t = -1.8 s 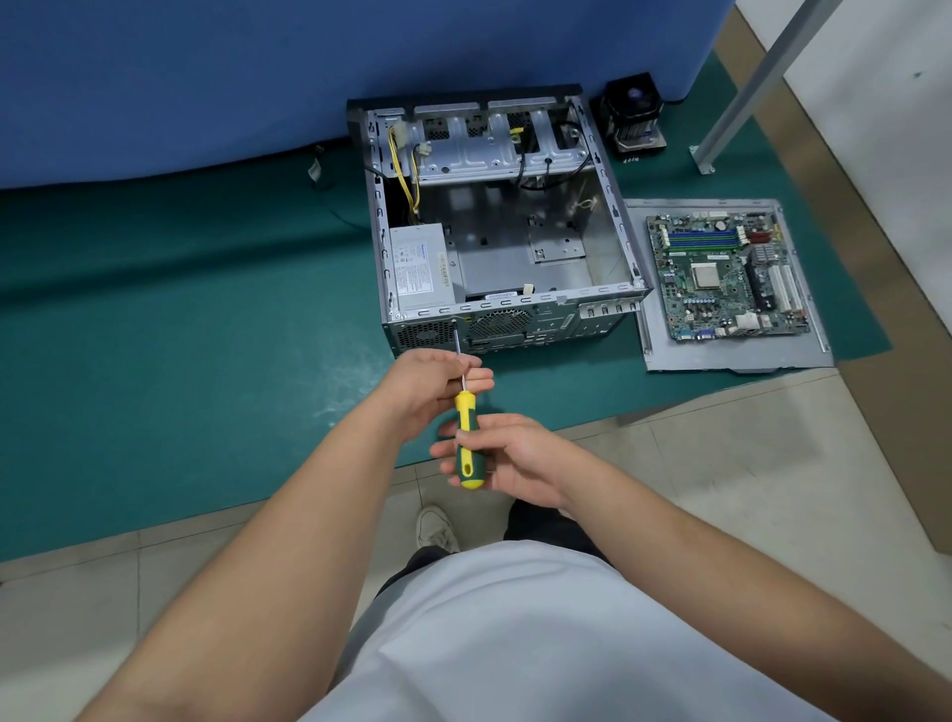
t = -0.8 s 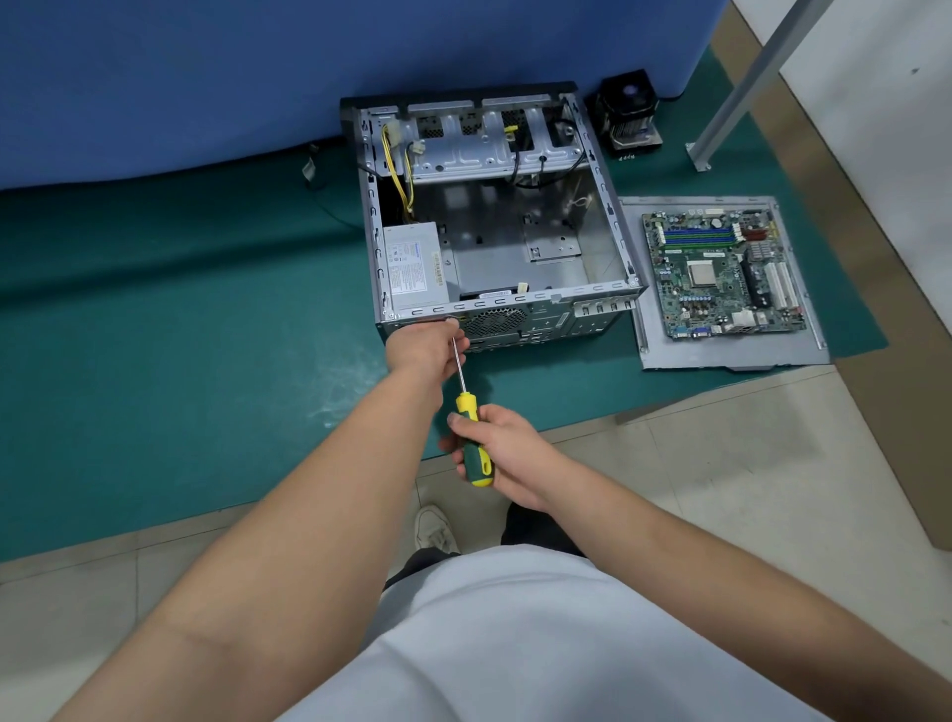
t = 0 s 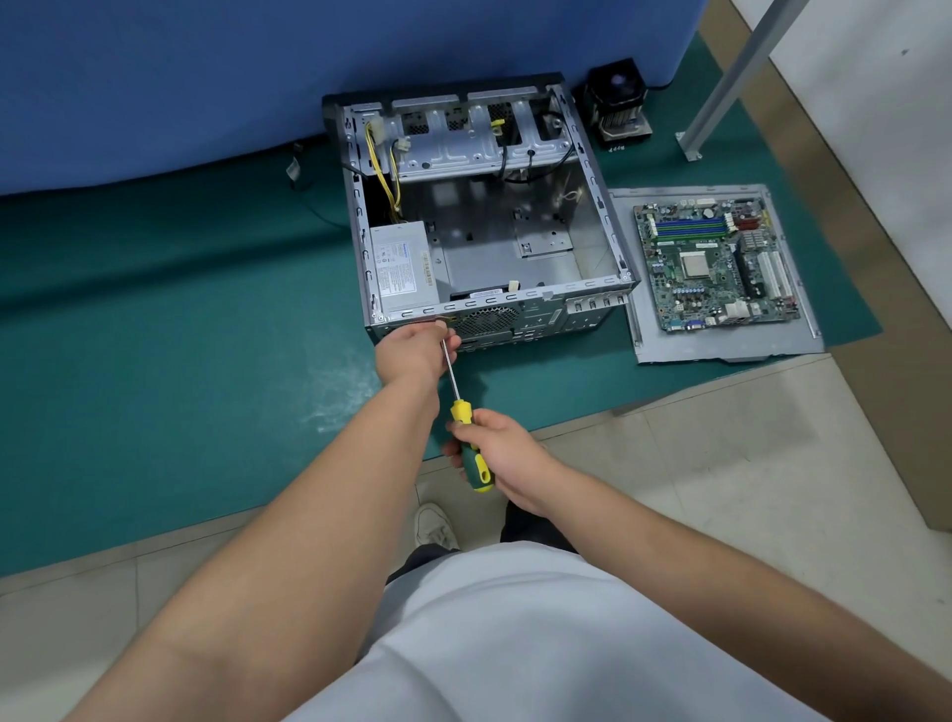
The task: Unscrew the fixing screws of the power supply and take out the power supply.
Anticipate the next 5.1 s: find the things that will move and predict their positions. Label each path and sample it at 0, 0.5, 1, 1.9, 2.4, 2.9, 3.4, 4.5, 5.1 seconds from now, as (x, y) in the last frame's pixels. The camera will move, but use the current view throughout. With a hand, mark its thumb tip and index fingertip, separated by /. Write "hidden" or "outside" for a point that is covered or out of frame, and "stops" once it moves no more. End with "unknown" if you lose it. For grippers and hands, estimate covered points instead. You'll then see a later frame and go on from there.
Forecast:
yellow and green screwdriver: (464, 420) (524, 332) (579, 219) (655, 139) (645, 144) (655, 137) (541, 231) (421, 415) (413, 419)
small silver screw: (442, 330) (458, 298) (534, 245) (602, 171) (622, 150) (630, 141) (630, 141) hidden hidden
left hand: (440, 332)/(443, 330) (459, 303)/(457, 303) (535, 244)/(528, 245) (557, 136)/(541, 112) (555, 144)/(540, 116) (558, 124)/(546, 113) (493, 151)/(500, 148) (395, 344)/(396, 338) (392, 344)/(394, 341)
right hand: (455, 427)/(451, 430) (483, 329)/(490, 341) (544, 232)/(548, 229) (644, 150)/(641, 157) (637, 146)/(633, 160) (637, 137)/(635, 149) (524, 237)/(524, 258) (414, 410)/(407, 425) (405, 413)/(401, 429)

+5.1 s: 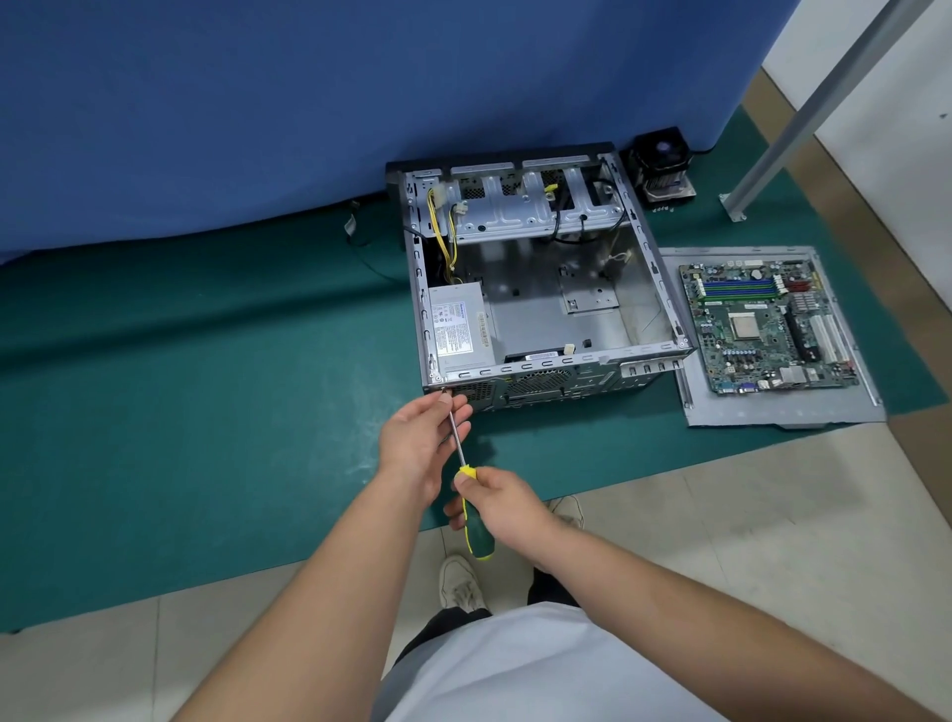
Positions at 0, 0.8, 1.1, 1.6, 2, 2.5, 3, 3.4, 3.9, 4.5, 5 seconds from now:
left hand: (448, 404)/(450, 400) (460, 427)/(456, 428) (450, 422)/(462, 418) (456, 435)/(452, 436) (447, 431)/(455, 421) (451, 408)/(450, 406) (450, 390)/(444, 398) (448, 389)/(448, 398) (443, 393)/(446, 394) (448, 395)/(459, 395) (452, 399)/(454, 402)
right hand: (459, 475)/(454, 491) (434, 484)/(444, 496) (438, 503)/(428, 511) (432, 504)/(435, 508) (438, 507)/(431, 510) (457, 490)/(438, 502) (464, 487)/(446, 502) (446, 487)/(454, 496) (458, 496)/(448, 501) (466, 494)/(465, 496) (480, 498)/(479, 497)

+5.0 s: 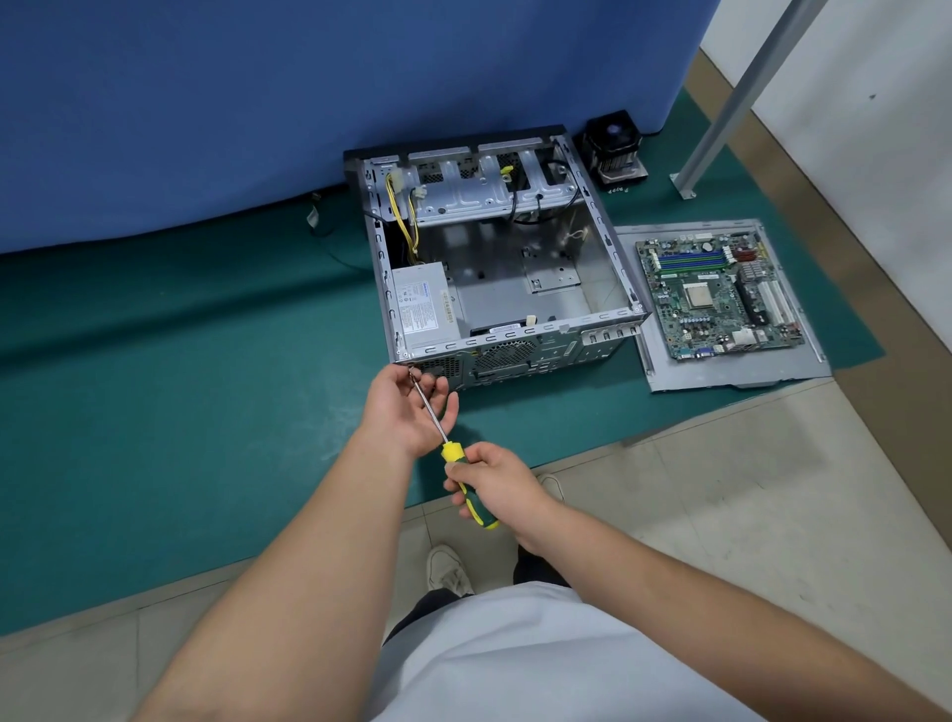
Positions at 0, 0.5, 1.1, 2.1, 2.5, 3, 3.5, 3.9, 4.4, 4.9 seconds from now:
yellow and green screwdriver: (454, 454) (508, 359) (619, 227) (647, 181) (655, 178) (621, 270) (612, 286) (615, 285) hidden hidden
small silver screw: (411, 375) (471, 358) (579, 244) (624, 197) (635, 185) (635, 181) (635, 181) (635, 181) hidden hidden
left hand: (419, 375)/(420, 376) (465, 358)/(468, 360) (583, 244)/(580, 244) (580, 178)/(564, 143) (579, 180)/(564, 146) (566, 185)/(554, 163) (456, 280)/(431, 258) (452, 282)/(430, 259) (464, 336)/(443, 276) (443, 368)/(426, 289)
right hand: (451, 467)/(450, 467) (479, 356)/(481, 362) (588, 234)/(589, 238) (640, 185)/(639, 195) (642, 182)/(642, 192) (619, 273)/(622, 278) (635, 290)/(621, 282) (622, 282)/(625, 280) (510, 296)/(506, 270) (440, 366)/(467, 335)

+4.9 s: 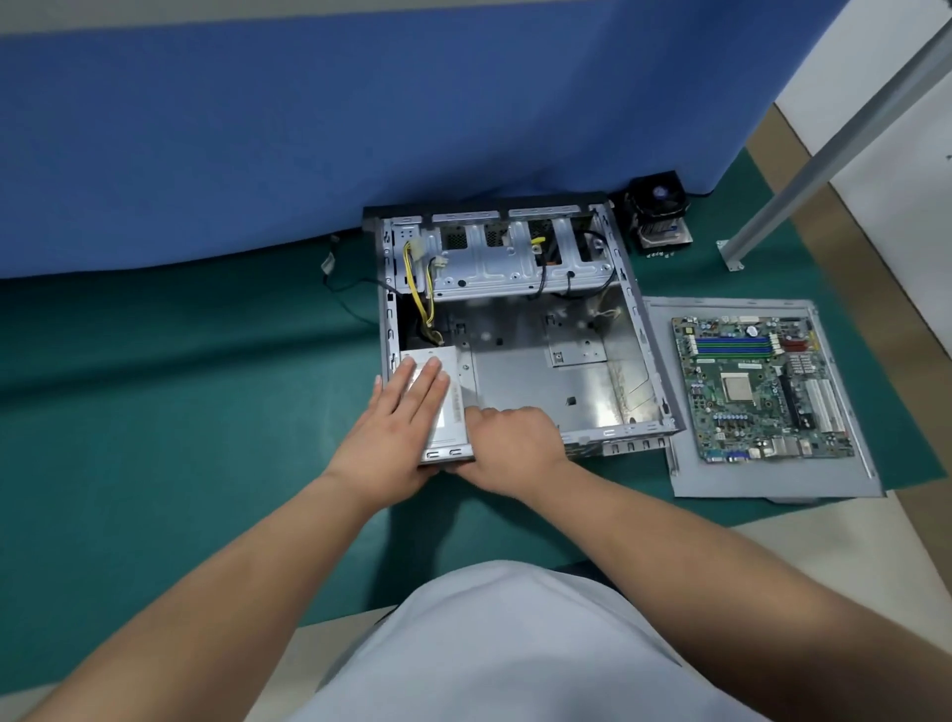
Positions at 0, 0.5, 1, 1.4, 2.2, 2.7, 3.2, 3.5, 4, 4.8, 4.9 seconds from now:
grey power supply unit: (437, 399) (431, 381) (430, 378) (435, 377) (435, 377) (435, 382) (435, 368) (428, 368) (428, 369) (449, 351) (465, 354)
left hand: (447, 464)/(436, 375) (406, 438)/(431, 372) (442, 432)/(433, 359) (441, 371)/(428, 331) (445, 373)/(425, 338) (438, 437)/(434, 337) (441, 419)/(434, 329) (415, 378)/(388, 333) (389, 372)/(375, 332) stops
right hand: (444, 463)/(477, 425) (466, 467)/(486, 435) (451, 458)/(471, 417) (439, 292)/(455, 288) (453, 307)/(459, 312) (479, 369)/(488, 385) (468, 341)/(474, 353) (433, 357)/(447, 344) (445, 435)/(441, 353) (482, 409)/(476, 345) (492, 416)/(492, 354)

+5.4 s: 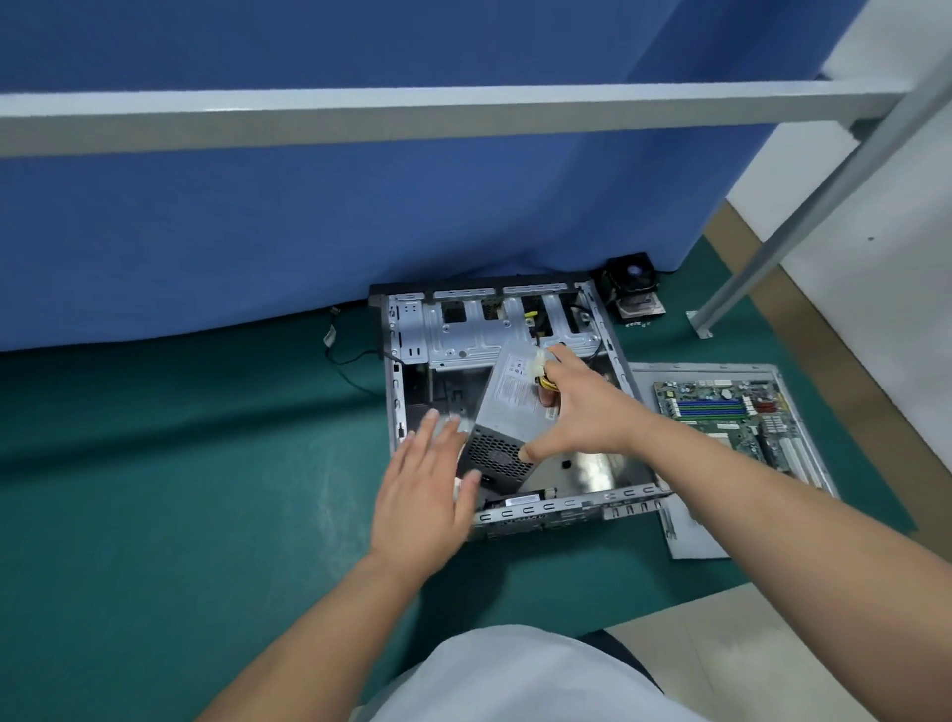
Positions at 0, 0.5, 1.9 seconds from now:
grey power supply unit: (513, 414) (605, 354) (756, 444)
left hand: (481, 467)/(458, 417) (628, 400)/(561, 338) (735, 453)/(716, 441)
right hand: (523, 457)/(542, 399) (643, 331)/(660, 330) (789, 445)/(789, 410)

